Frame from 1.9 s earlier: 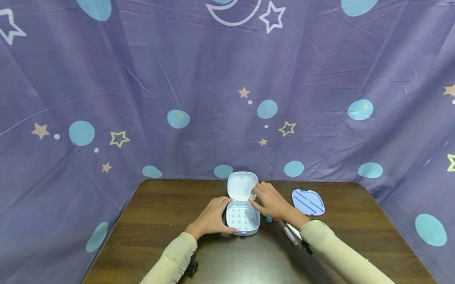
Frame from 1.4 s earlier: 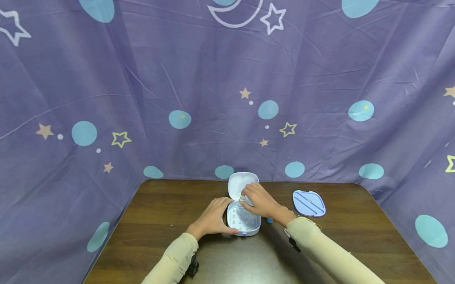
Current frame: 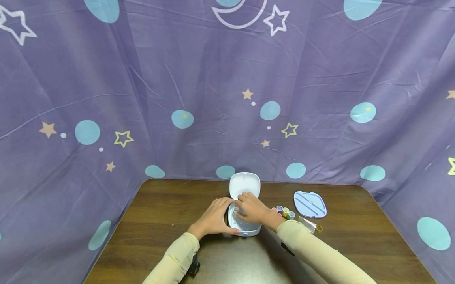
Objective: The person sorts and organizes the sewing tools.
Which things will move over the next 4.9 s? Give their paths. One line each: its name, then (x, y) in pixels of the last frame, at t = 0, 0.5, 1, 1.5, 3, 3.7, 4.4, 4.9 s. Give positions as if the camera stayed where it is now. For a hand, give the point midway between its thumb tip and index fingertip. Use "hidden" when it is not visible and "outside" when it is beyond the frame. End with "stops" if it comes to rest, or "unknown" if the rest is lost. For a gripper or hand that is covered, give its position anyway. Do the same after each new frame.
right hand: (231, 212) (231, 213) (230, 213) (231, 214) (230, 215) (230, 212) (243, 200) (260, 196)

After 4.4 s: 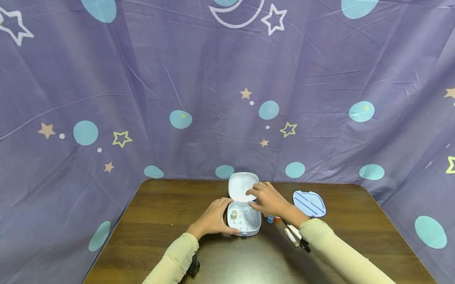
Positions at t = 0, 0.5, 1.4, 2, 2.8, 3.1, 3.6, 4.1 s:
right hand: (242, 200) (259, 196) (283, 206) (286, 213) stops

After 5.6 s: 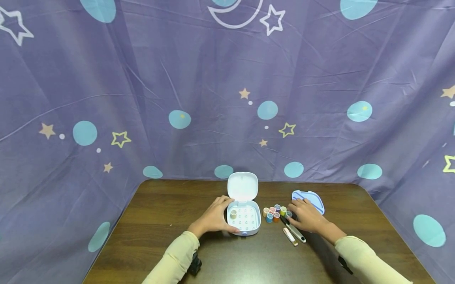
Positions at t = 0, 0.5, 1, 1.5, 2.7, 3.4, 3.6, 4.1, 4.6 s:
teal thread spool: (289, 215) (290, 214) (291, 212) (287, 209) (271, 205) (255, 202) (252, 202) (246, 203) (243, 205)
right hand: (283, 215) (284, 216) (285, 214) (283, 211) (266, 206) (249, 203) (246, 203) (240, 205) (237, 207)

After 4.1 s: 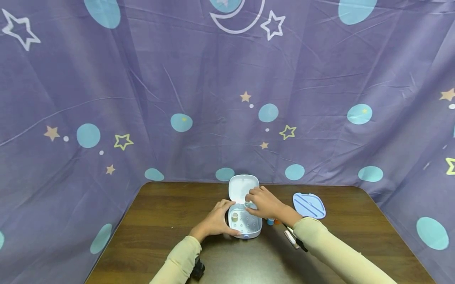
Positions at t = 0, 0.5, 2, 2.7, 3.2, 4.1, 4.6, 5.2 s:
teal thread spool: (247, 205) (244, 207) (241, 214) stops
right hand: (241, 207) (238, 209) (236, 217) (236, 217) (236, 217) (235, 217) (235, 216) (237, 211)

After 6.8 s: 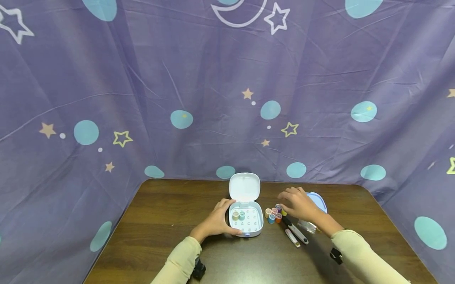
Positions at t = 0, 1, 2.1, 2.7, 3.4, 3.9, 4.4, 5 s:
right hand: (274, 202) (279, 209) stops

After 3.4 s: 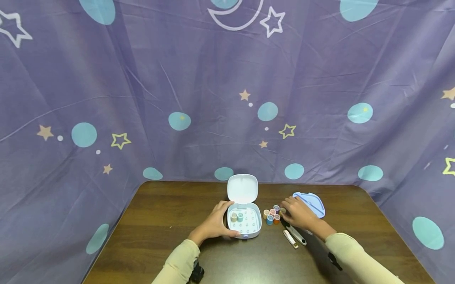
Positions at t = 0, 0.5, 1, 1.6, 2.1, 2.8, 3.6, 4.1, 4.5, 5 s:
yellow-green thread spool: (283, 211) (283, 211) (283, 212) (284, 211) (284, 208) (278, 204) (258, 202) (251, 205) (249, 207) (247, 211)
right hand: (277, 212) (276, 212) (277, 212) (278, 212) (279, 208) (274, 203) (253, 202) (246, 205) (244, 208) (242, 213)

